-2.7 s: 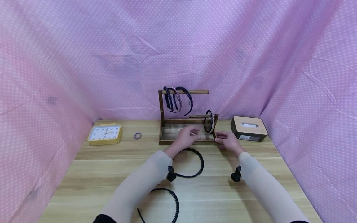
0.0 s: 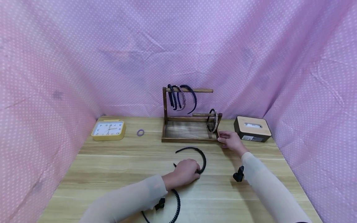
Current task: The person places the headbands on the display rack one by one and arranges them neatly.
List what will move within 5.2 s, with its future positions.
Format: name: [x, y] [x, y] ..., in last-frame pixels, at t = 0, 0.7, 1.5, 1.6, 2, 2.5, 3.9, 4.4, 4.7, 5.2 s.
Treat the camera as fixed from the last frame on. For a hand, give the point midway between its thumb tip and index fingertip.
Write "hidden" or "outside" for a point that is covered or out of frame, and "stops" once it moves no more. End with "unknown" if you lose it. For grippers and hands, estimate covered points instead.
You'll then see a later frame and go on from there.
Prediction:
black toothed headband: [204, 157] [193, 151] [184, 143] [184, 143] [178, 137] [184, 124] [206, 115] stops
left hand: [199, 178] [185, 168] [177, 161] [177, 160] [176, 157] [183, 142] [206, 129] [208, 129] stops

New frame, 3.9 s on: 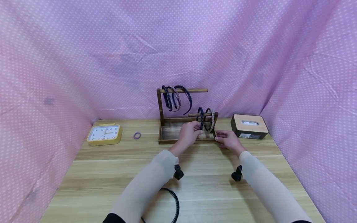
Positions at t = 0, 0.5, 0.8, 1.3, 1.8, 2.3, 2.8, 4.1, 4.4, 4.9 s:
black toothed headband: [178, 205] [178, 205] [178, 205] [178, 205] [178, 205] [178, 205] [178, 205] [176, 202] [177, 200] [178, 192]
left hand: [202, 129] [204, 129] [204, 128] [205, 129] [196, 132] [175, 154] [166, 186] outside outside [166, 217]

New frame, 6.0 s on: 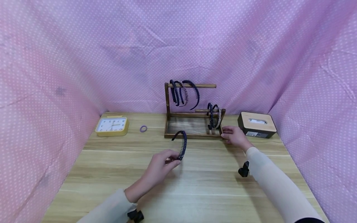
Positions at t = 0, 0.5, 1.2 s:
black toothed headband: [185, 140] [196, 121] [205, 111]
left hand: [180, 161] [193, 138] [202, 124]

